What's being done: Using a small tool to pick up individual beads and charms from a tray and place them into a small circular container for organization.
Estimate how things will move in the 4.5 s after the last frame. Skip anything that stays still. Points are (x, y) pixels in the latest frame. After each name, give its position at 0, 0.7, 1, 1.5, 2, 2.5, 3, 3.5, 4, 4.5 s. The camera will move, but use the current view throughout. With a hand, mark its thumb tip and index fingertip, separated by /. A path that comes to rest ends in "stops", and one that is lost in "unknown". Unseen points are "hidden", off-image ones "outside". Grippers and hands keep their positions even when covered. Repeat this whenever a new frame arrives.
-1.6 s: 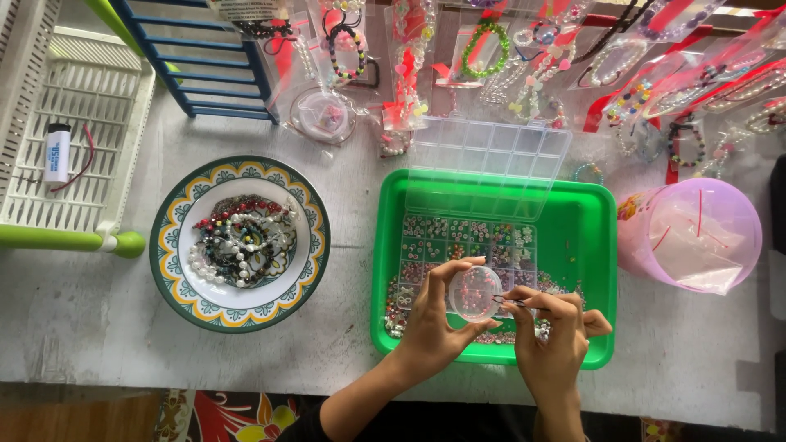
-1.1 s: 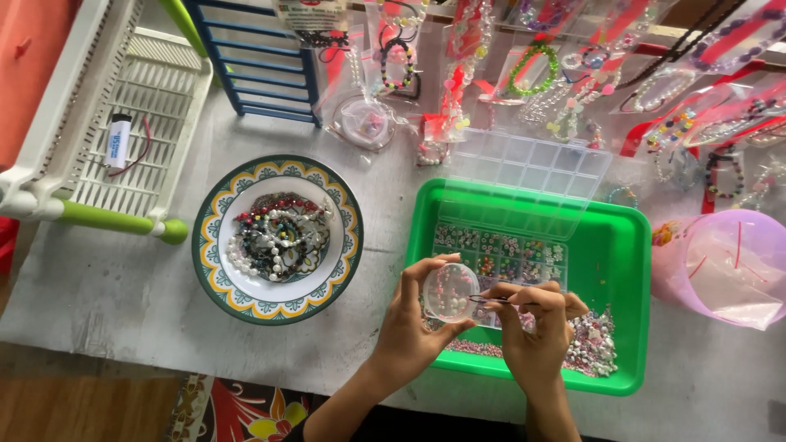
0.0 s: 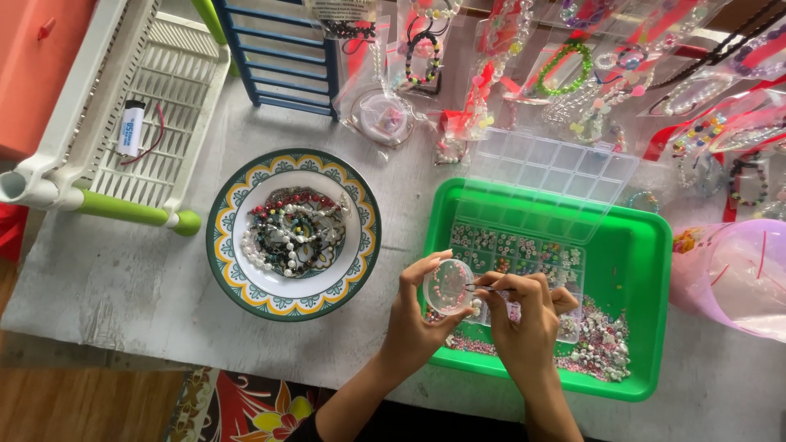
metal tweezers: (494, 289) (504, 296) (493, 291) (499, 297) (493, 291) (493, 292) (504, 296) (490, 290) (492, 291) (525, 289)
right hand: (484, 290)/(498, 287) (497, 298)/(518, 299) (485, 292)/(498, 287) (491, 297)/(510, 294) (486, 293)/(502, 290) (483, 293)/(500, 288) (498, 298)/(516, 295) (483, 291)/(495, 284) (486, 290)/(502, 290) (511, 291)/(526, 285)

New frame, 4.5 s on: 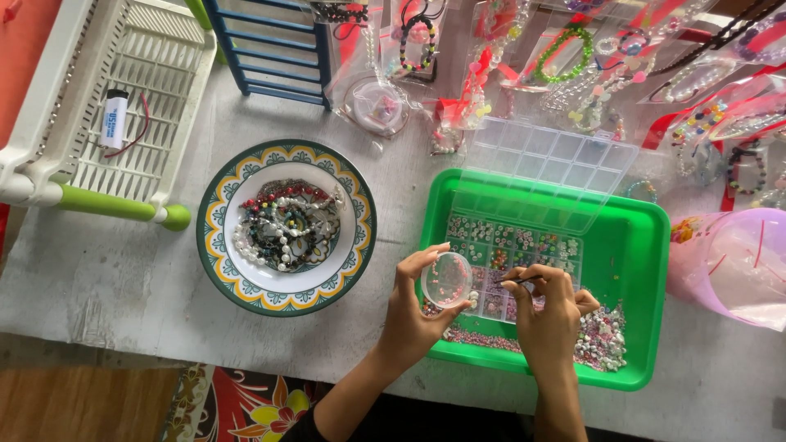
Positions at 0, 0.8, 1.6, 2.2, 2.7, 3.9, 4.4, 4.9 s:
small round clear container: (446, 280) (451, 283) (461, 294) (477, 297) (566, 278) (570, 298) (569, 299) (556, 293)
metal tweezers: (523, 281) (540, 302) (493, 319) (549, 319) (619, 294) (597, 322) (596, 328) (623, 305)
left hand: (470, 305)/(437, 258) (475, 308)/(441, 261) (481, 319)/(455, 271) (500, 331)/(473, 274) (592, 319)/(553, 252) (587, 339)/(565, 270) (587, 339)/(564, 273) (576, 331)/(555, 268)
right hand: (508, 283)/(524, 277) (534, 298)/(551, 299) (485, 317)/(497, 314) (551, 314)/(560, 321) (612, 291)/(631, 298) (601, 318)/(617, 325) (596, 322)/(614, 331) (616, 300)/(633, 310)

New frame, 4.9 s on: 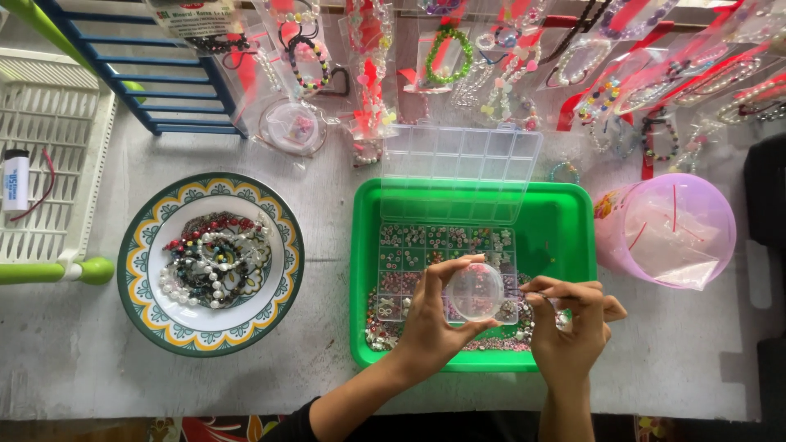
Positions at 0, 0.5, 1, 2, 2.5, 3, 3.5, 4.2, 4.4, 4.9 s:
small round clear container: (475, 291) (476, 291) (475, 292) (474, 291) (473, 292) (442, 271) (458, 281) (471, 291) stops
metal tweezers: (540, 293) (511, 310) (511, 311) (516, 310) (514, 310) (518, 286) (548, 285) (514, 293) stops
left hand: (499, 326)/(469, 267) (500, 323)/(471, 266) (498, 324)/(469, 267) (499, 325)/(469, 266) (499, 326)/(470, 267) (474, 295)/(429, 251) (488, 311)/(446, 256) (497, 325)/(462, 267) stops
right hand: (533, 289)/(549, 296) (503, 308)/(517, 310) (503, 304)/(514, 312) (512, 303)/(517, 308) (517, 302)/(522, 310) (510, 281)/(522, 286) (546, 284)/(566, 293) (517, 287)/(526, 295) stops

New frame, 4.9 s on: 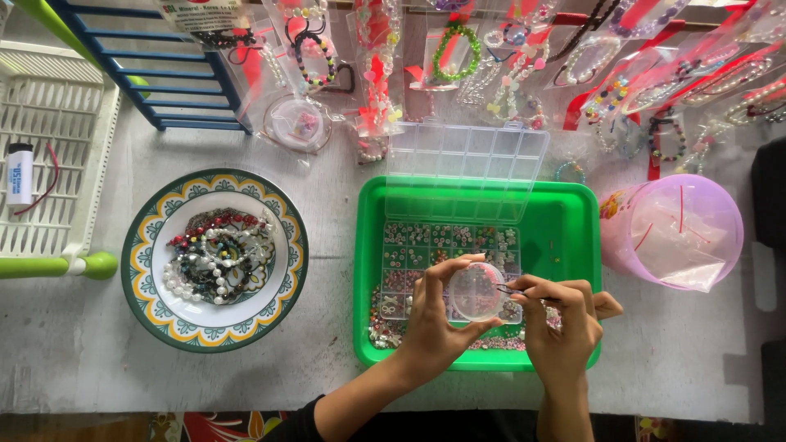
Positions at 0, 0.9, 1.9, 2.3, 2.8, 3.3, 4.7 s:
small round clear container: (478, 291) (478, 291) (484, 295) (483, 296) (414, 265) (416, 281) (402, 288)
metal tweezers: (522, 293) (541, 295) (527, 288) (527, 295) (504, 280) (514, 281) (462, 286)
left hand: (504, 324)/(468, 266) (504, 322)/(471, 265) (510, 330)/(476, 270) (511, 329)/(475, 270) (449, 289)/(401, 235) (446, 310)/(407, 249) (431, 317)/(393, 255)
right hand: (523, 287)/(532, 294) (542, 290)/(554, 298) (522, 284)/(536, 290) (526, 290)/(535, 298) (495, 277)/(506, 281) (507, 281)/(528, 282) (456, 279)/(471, 281)

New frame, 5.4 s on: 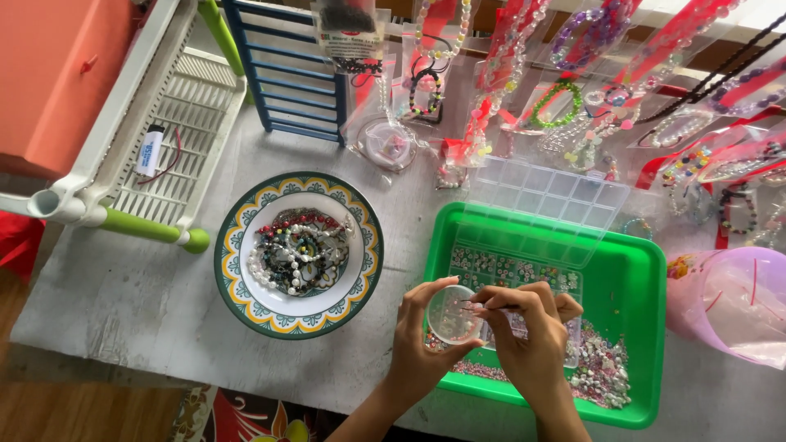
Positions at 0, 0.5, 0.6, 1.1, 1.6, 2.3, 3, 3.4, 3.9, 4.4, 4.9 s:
metal tweezers: (494, 308) (506, 306) (517, 306) (485, 313) (508, 311) (471, 334) (507, 305) (467, 322) (509, 313) (467, 316) (472, 311)
left hand: (482, 343)/(450, 284) (475, 338)/(443, 282) stops
right hand: (483, 302)/(487, 300) (502, 302)/(511, 301) (511, 302)/(521, 305) (477, 311)/(483, 306) (502, 309)/(516, 308) (461, 329)/(463, 329) (501, 305)/(508, 303) (461, 319)/(462, 317) (502, 311)/(517, 311) (463, 310)/(468, 310) (470, 309)/(477, 306)

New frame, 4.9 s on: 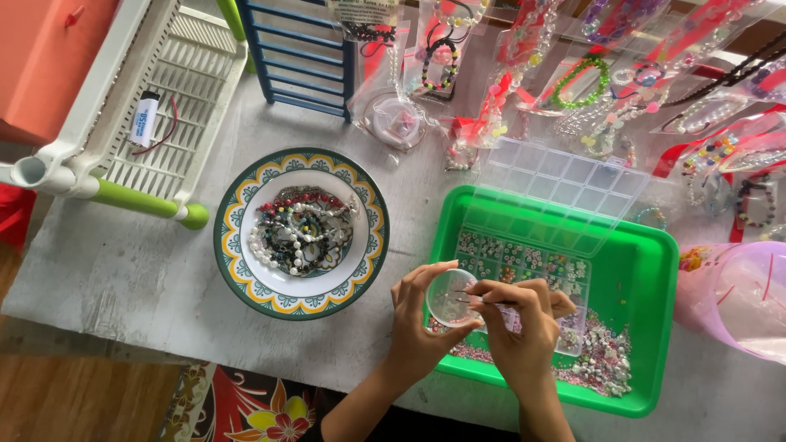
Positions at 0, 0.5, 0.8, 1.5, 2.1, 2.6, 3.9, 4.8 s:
small round clear container: (453, 298) (432, 288) (441, 291) (443, 294) stops
metal tweezers: (481, 300) (505, 291) (507, 291) (493, 292) (486, 291) (482, 285) (488, 286) (488, 292)
left hand: (481, 323)/(451, 271) (463, 308)/(422, 261) (471, 314)/(431, 264) (475, 318)/(436, 267) (474, 317)/(432, 269) (475, 319)/(440, 271) stops
right hand: (480, 297)/(488, 295) (503, 287)/(516, 292) (502, 290)/(517, 292) (493, 286)/(500, 289) (482, 290)/(492, 288) (477, 277)/(474, 277) (485, 277)/(485, 281) (484, 284)/(479, 283)

